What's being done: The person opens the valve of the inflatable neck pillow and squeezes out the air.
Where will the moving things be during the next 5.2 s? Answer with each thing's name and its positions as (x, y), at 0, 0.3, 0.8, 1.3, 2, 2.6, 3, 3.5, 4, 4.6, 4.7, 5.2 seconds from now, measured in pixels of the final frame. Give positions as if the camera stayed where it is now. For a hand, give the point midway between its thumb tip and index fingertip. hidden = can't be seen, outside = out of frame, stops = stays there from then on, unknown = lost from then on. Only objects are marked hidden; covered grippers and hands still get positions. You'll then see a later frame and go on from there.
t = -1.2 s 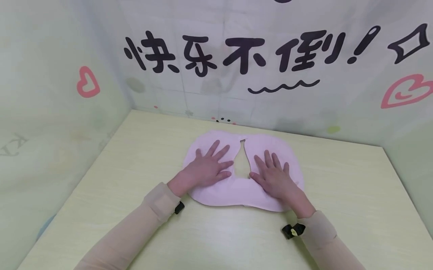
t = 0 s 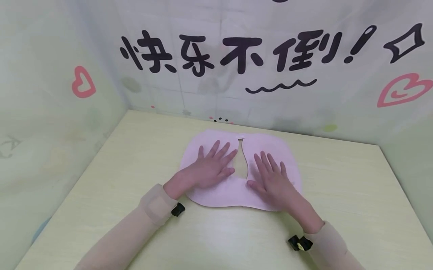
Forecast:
left hand: (230, 160) (231, 171) (230, 180) (230, 184) (230, 156) (225, 152) (225, 153) (225, 151) (223, 136) (228, 144) stops
right hand: (245, 168) (236, 181) (235, 182) (238, 183) (245, 157) (249, 158) (249, 160) unknown

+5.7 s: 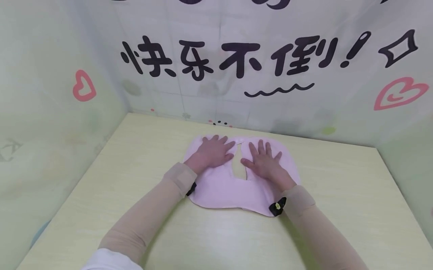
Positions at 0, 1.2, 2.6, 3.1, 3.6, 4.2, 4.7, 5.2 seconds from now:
left hand: (228, 148) (219, 156) (220, 183) (219, 186) unknown
right hand: (241, 150) (244, 159) (238, 179) (238, 179) (238, 179) (243, 189) (242, 188) (243, 154)

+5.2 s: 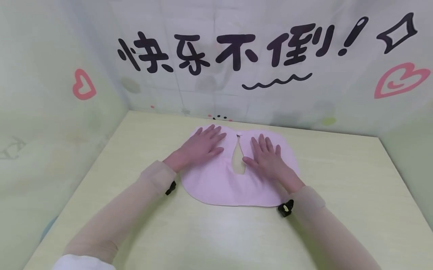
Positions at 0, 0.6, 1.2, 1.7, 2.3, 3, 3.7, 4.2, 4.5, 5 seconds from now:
left hand: (218, 142) (221, 146) (220, 142) (217, 181) (219, 182) unknown

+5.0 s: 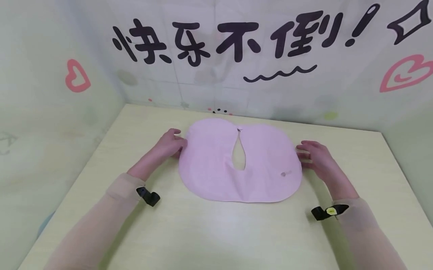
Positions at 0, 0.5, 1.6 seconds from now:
pink inflatable neck pillow: (239, 160) (240, 160) (248, 153)
left hand: (177, 137) (182, 138) (190, 127)
right hand: (294, 143) (284, 149) (296, 147)

